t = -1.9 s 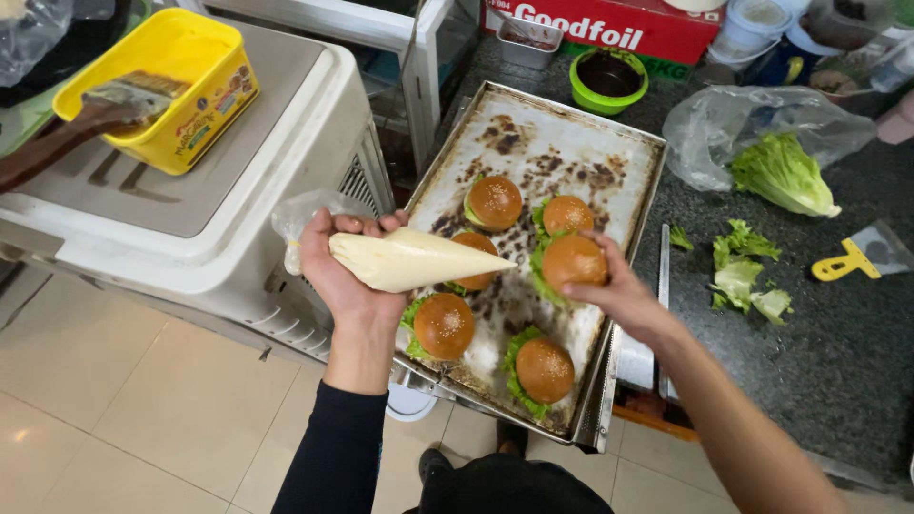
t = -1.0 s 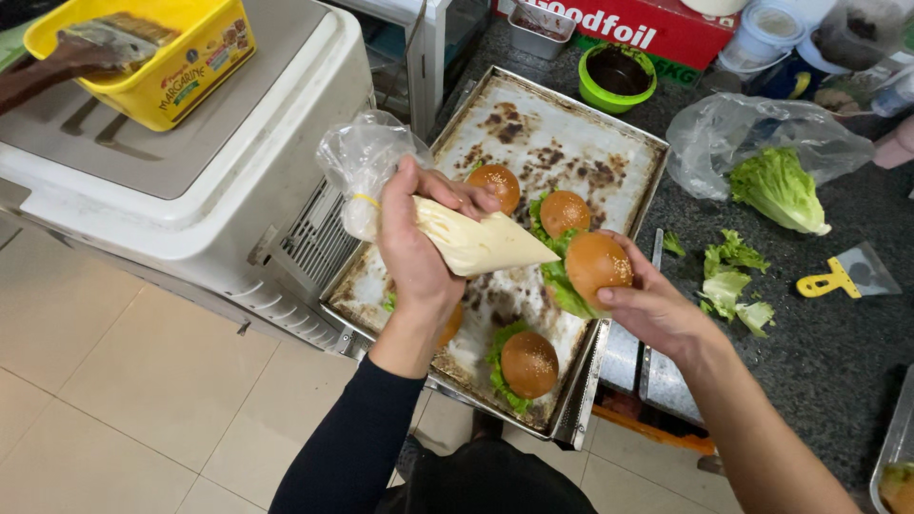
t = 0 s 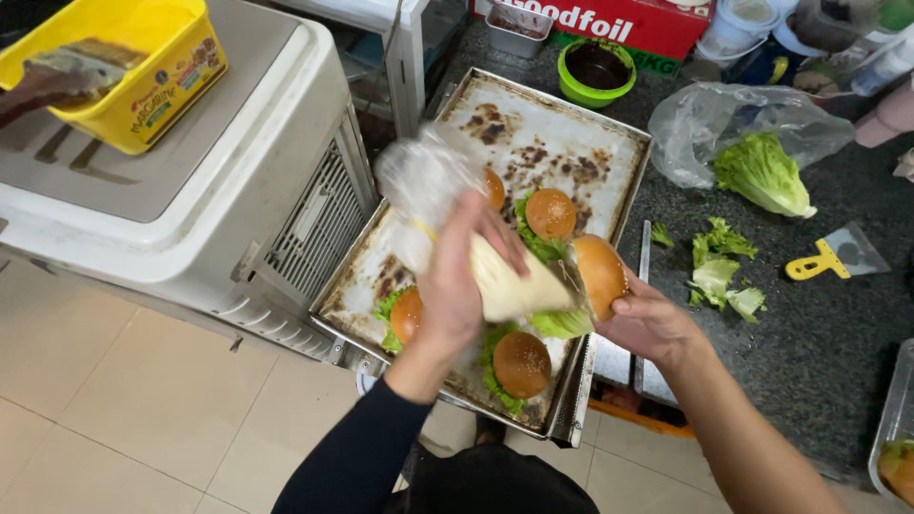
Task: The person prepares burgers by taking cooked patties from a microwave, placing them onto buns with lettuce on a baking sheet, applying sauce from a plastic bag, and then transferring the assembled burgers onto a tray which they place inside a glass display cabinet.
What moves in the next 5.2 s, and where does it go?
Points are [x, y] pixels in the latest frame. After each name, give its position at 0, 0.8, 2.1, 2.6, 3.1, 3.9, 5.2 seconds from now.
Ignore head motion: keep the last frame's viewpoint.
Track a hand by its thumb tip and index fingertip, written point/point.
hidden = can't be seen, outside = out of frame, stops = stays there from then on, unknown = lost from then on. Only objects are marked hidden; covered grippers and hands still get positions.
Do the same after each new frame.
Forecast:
piping bag of mayonnaise: [483, 268] [410, 264] [335, 215] [349, 221] [339, 237] [466, 277] [382, 268]
sesame burger with lettuce: [593, 278] [560, 276] [488, 234] stops
sesame burger with lettuce: [520, 364] [520, 364] [520, 364] [463, 299] [505, 280] [579, 301] [550, 304]
left hand: [461, 178]/[491, 230] [380, 203]/[411, 250] [268, 169]/[292, 187] [287, 172]/[308, 190] [260, 187]/[290, 209] [448, 203]/[484, 259] [333, 202]/[370, 241]
right hand: [619, 310]/[585, 247] [588, 307]/[556, 240] [519, 250]/[528, 239] [467, 337]/[502, 286] [505, 309]/[526, 247] [612, 325]/[561, 268] [584, 321]/[550, 268]

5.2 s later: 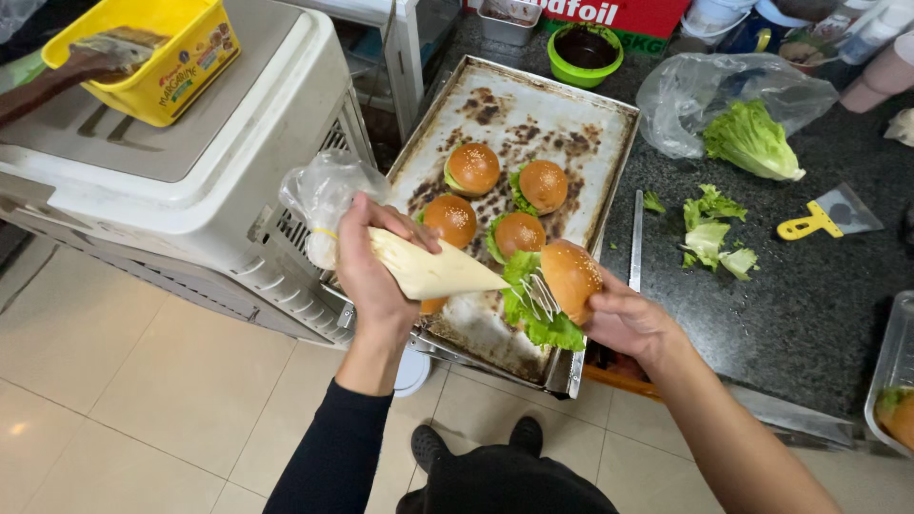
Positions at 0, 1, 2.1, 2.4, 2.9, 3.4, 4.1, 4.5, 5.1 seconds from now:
piping bag of mayonnaise: [404, 260] [398, 258] outside outside outside outside outside stops
small stainless steel tray: [895, 374] [895, 374] [895, 374] [895, 374] [895, 374] [895, 374] outside outside outside
sesame burger with lettuce: [564, 283] [492, 286] stops
sesame burger with lettuce: [900, 415] [900, 415] [900, 415] [900, 415] [900, 415] [900, 415] [837, 337] [833, 335] [841, 328]
sesame burger with lettuce: hidden hidden [900, 452] [900, 452] [900, 452] [900, 452] [901, 384] [894, 375] [904, 351]
left hand: [356, 202]/[392, 236] [356, 227]/[373, 243] [823, 258]/[865, 306] [893, 271]/outside [851, 157]/[841, 178] [875, 131]/[843, 120] [788, 284]/[772, 262] [779, 296]/[778, 285] [705, 296]/[686, 274]
right hand: [598, 302]/[562, 255] [540, 296]/[540, 288] outside/[839, 383] outside outside outside outside outside outside

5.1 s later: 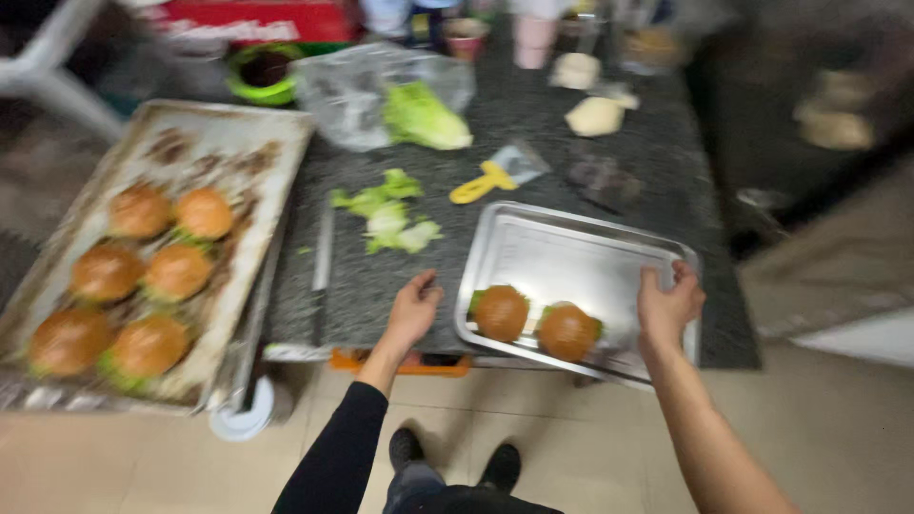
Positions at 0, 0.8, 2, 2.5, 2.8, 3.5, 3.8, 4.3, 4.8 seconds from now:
small stainless steel tray: [578, 294] [532, 351] stops
sesame burger with lettuce: [177, 271] [202, 264] [358, 303] [594, 418] [595, 432] [589, 418] stops
sesame burger with lettuce: [150, 346] [167, 339] [251, 299] [442, 322] [447, 306] [511, 333] [495, 324] [381, 302] [381, 302]
sesame burger with lettuce: [500, 313] [440, 365] stops
sesame burger with lettuce: [567, 331] hidden hidden [512, 397] stops
left hand: [437, 292]/[431, 273] [160, 326]/[151, 336] [284, 303]/[286, 257] [451, 323]/[448, 276] [454, 302]/[444, 266] [523, 337]/[509, 300] [501, 309]/[487, 263] [173, 258]/[156, 244] [167, 240]/[166, 255]
right hand: [644, 269]/[673, 263] [218, 249]/[269, 235] [428, 300]/[448, 274] [610, 411]/[629, 391] [613, 424]/[629, 407] [626, 392]/[650, 367] [597, 345]/[613, 327] [296, 214]/[304, 201] [199, 197]/[223, 198]

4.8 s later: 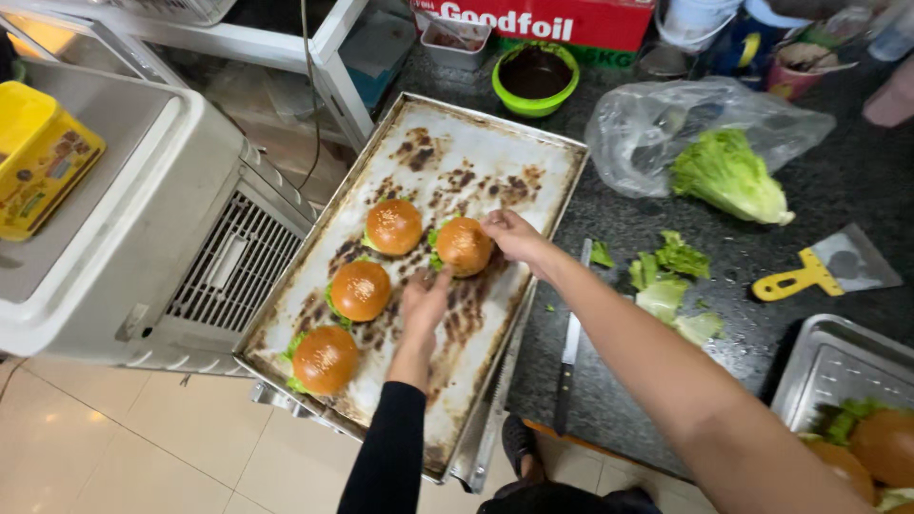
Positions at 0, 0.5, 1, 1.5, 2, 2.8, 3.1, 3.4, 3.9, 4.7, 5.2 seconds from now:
sesame burger with lettuce: [463, 246] [517, 237] [800, 375] outside [864, 511] hidden hidden hidden hidden outside outside
sesame burger with lettuce: [324, 360] [324, 360] [324, 360] [324, 360] [324, 360] [324, 360] [300, 323] [311, 311] [301, 304] [781, 303] [766, 327]
sesame burger with lettuce: [360, 290] [360, 290] [360, 290] [360, 290] [360, 290] [360, 290] [329, 265] [329, 258] [337, 246] outside [812, 370]
left hand: [450, 266]/[426, 271] [505, 262]/[490, 233] [708, 341]/[719, 295] [827, 426]/[832, 404] [765, 391]/[756, 369] [282, 334]/[264, 333] [289, 310]/[271, 321] [336, 309]/[296, 308] [328, 307]/[287, 288] [748, 312]/[723, 247] [738, 338]/[713, 288]
right hand: [482, 222]/[488, 220] [521, 241]/[532, 218] [801, 371]/[792, 327] outside/[911, 505] [858, 476]/[886, 445] [425, 264]/[422, 264] [367, 246]/[389, 236] [350, 239]/[386, 233] [360, 242]/[392, 219] [912, 355]/[901, 339] [810, 365]/[806, 359]

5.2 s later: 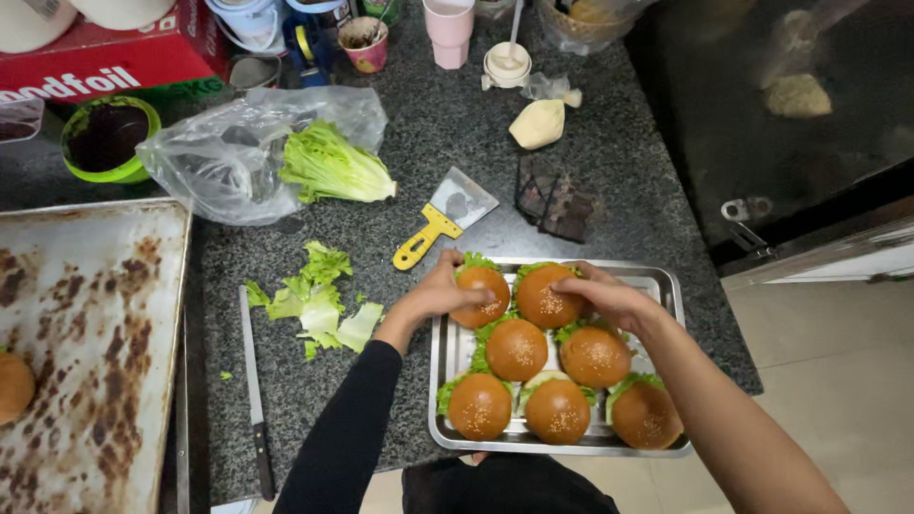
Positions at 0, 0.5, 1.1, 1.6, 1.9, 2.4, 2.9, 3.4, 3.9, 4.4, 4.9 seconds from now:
small stainless steel tray: [557, 356] [557, 356] [557, 356] [557, 356] [557, 356] [557, 356] [557, 356] [557, 356] [557, 356] [521, 356] [422, 400]
sesame burger with lettuce: [644, 414] [644, 414] [644, 414] [644, 414] [644, 414] [644, 414] [644, 414] [644, 414] [644, 414] [604, 399] [544, 399]
sesame burger with lettuce: [516, 348] [516, 348] [516, 348] [516, 348] [516, 348] [516, 348] [516, 348] [516, 348] [516, 348] [474, 345] [361, 397]
sesame burger with lettuce: [594, 356] [594, 356] [594, 356] [594, 356] [594, 356] [594, 356] [594, 356] [594, 356] [594, 356] [568, 368] [457, 426]
sesame burger with lettuce: [478, 296] [476, 305] [458, 356] [458, 356] [458, 356] [458, 356] [458, 356] [458, 356] [458, 356] [443, 317] [257, 415]
sesame burger with lettuce: [550, 296] [553, 300] [563, 408] [563, 408] [563, 408] [563, 408] [563, 408] [563, 408] [563, 408] [522, 310] [366, 378]
sesame burger with lettuce: [11, 387] [11, 387] [11, 387] [82, 384] [78, 358] [171, 376] [516, 419] [650, 378] [605, 353] [599, 290] [490, 271]
sesame burger with lettuce: [478, 405] [478, 405] [478, 405] [478, 405] [478, 405] [478, 405] [478, 405] [478, 405] [478, 405] [442, 412] [341, 513]
sesame burger with lettuce: [557, 410] [557, 410] [557, 410] [557, 410] [557, 410] [557, 410] [557, 410] [557, 410] [557, 410] [514, 400] [443, 441]
left hand: [490, 300]/[461, 257] [471, 301]/[439, 250] [77, 426]/[54, 432] [26, 395]/[60, 405] [47, 356]/[47, 366] [117, 383]/[132, 341] [462, 400]/[461, 357] [509, 376]/[516, 376] [422, 363]/[438, 366] [394, 352]/[395, 347] [254, 454]/[266, 432]
right hand: [555, 286]/[566, 269] [565, 283]/[584, 258] [269, 303]/[265, 297] [225, 350]/[220, 335] [232, 355]/[223, 337] [228, 383]/[247, 320] [550, 434]/[543, 351] [667, 381]/[694, 351] [650, 354]/[663, 331] [643, 320]/[624, 322] [558, 280]/[536, 284]

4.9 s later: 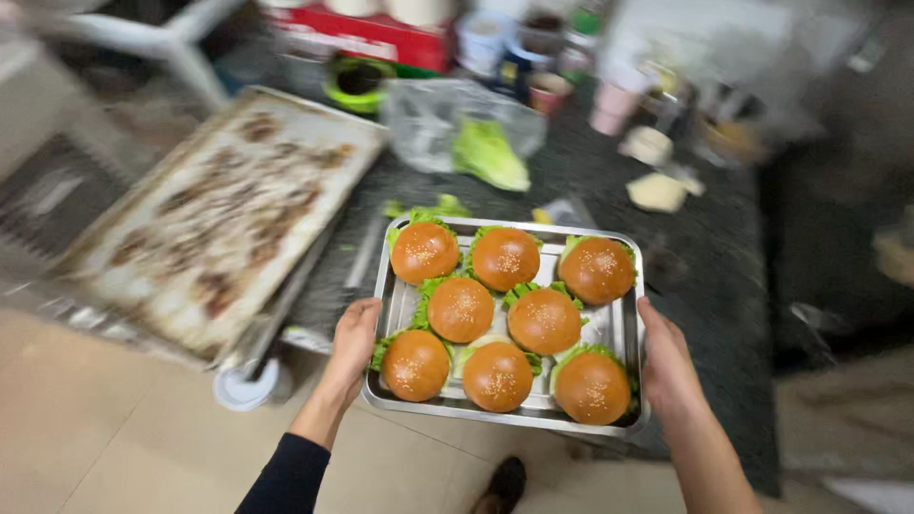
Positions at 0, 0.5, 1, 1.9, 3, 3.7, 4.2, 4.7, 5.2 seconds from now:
small stainless steel tray: [507, 324] [67, 386] outside outside hidden hidden hidden hidden hidden
sesame burger with lettuce: [591, 387] [156, 378] outside outside hidden hidden hidden hidden hidden
sesame burger with lettuce: [460, 308] outside outside outside hidden hidden hidden hidden hidden
sesame burger with lettuce: [544, 320] [73, 354] outside outside hidden hidden hidden hidden hidden
sesame burger with lettuce: [424, 251] outside outside hidden hidden hidden hidden hidden hidden
sesame burger with lettuce: [504, 258] outside outside hidden hidden hidden hidden hidden hidden
sesame burger with lettuce: [596, 270] [133, 262] outside outside hidden hidden hidden hidden hidden
sesame burger with lettuce: [414, 366] [28, 487] outside outside hidden hidden hidden hidden hidden
sesame burger with lettuce: [497, 376] [80, 436] outside outside hidden hidden hidden hidden hidden
left hand: [373, 305]/[380, 302] outside outside unknown
right hand: [645, 301]/[622, 304] [219, 255]/[235, 264] outside outside unknown

